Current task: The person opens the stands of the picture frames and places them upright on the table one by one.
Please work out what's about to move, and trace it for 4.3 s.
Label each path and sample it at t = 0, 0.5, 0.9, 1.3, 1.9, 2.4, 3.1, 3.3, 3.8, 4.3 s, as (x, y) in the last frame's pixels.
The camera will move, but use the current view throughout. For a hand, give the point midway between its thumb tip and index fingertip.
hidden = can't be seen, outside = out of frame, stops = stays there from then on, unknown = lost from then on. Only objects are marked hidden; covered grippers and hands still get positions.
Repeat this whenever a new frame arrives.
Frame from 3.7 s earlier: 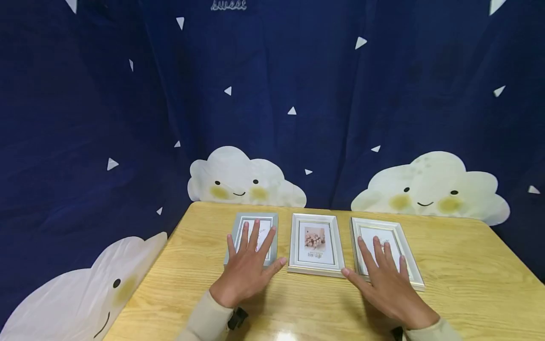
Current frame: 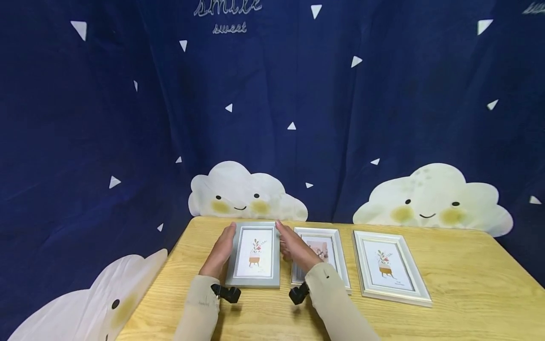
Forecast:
left hand: (236, 223) (233, 218) (232, 216) (230, 215) (229, 214) (228, 215) (229, 224) (230, 225) (230, 225) (230, 233)
right hand: (278, 223) (280, 222) (280, 223) (279, 227) (278, 232) (275, 240) (278, 232) (275, 235) (277, 244) (277, 253)

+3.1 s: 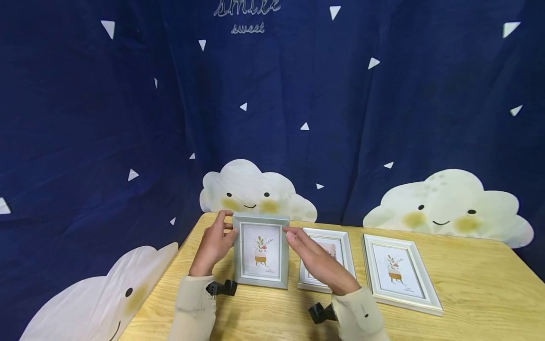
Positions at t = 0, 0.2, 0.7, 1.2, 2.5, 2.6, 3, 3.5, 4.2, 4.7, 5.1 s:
grey-blue picture frame: (261, 250) (262, 250) (261, 251) (260, 251) (261, 238) (261, 236) (261, 232) (262, 231) (274, 240) (281, 240) (283, 240)
left hand: (239, 221) (240, 222) (240, 222) (240, 229) (239, 232) (239, 229) (237, 225) (237, 230) (254, 242) (251, 260) (253, 270)
right hand: (287, 231) (285, 234) (286, 243) (286, 252) (289, 237) (289, 235) (289, 231) (285, 221) (295, 218) (301, 220) (302, 219)

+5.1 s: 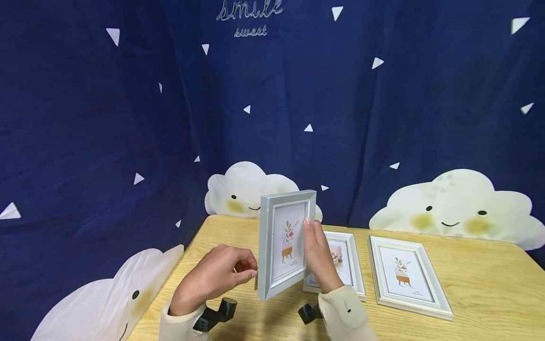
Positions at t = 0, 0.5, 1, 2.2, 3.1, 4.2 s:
grey-blue picture frame: (288, 242) (288, 242) (285, 242) (279, 244) (269, 254) (264, 268)
left hand: (258, 273) (253, 267) (247, 255) (251, 220) (243, 239) (237, 256)
right hand: (307, 221) (306, 221) (305, 222) (301, 224) (289, 229) (282, 244)

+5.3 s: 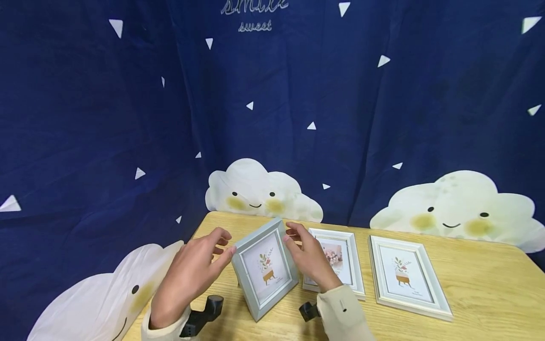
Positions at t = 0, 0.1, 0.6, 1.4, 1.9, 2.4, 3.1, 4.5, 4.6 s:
grey-blue picture frame: (266, 267) (266, 267) (266, 267) (264, 262) (263, 258) (262, 254) stops
left hand: (236, 244) (237, 246) (242, 246) (243, 239) (243, 230) (243, 221) (242, 217) (338, 224) (336, 223)
right hand: (287, 229) (287, 229) (285, 230) (287, 232) (289, 233) (289, 235) (287, 238) (356, 238) (356, 237)

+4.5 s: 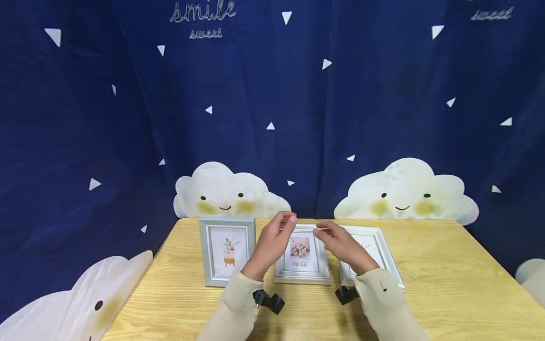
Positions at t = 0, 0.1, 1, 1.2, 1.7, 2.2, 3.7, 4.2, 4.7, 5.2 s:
left hand: (297, 215) (297, 215) (287, 221) (286, 221) (286, 219) (284, 213) (282, 217) (283, 223) (280, 227) (281, 233)
right hand: (316, 227) (317, 226) (319, 222) (319, 223) (320, 220) (326, 213) (339, 217) (342, 223) (339, 233) (332, 250)

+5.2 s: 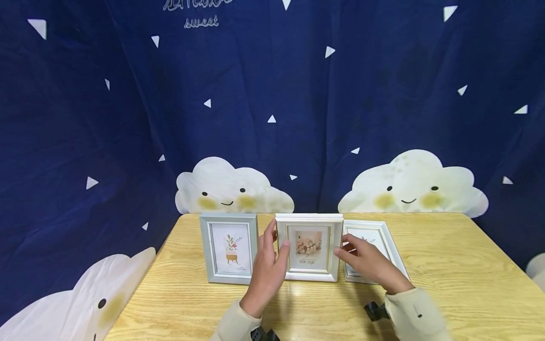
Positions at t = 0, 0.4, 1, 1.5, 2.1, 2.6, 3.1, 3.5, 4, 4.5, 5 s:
white picture frame with pink flower photo: (308, 247) (309, 247) (308, 245) (308, 245) (311, 233) (312, 227) (312, 226) (314, 227) (316, 231) stops
left hand: (284, 229) (284, 238) (285, 248) (287, 247) (283, 237) (282, 229) (284, 232) (291, 240) (301, 252) (291, 251) (294, 267)
right hand: (336, 246) (336, 250) (336, 250) (336, 245) (340, 234) (342, 226) (340, 221) (339, 210) stops

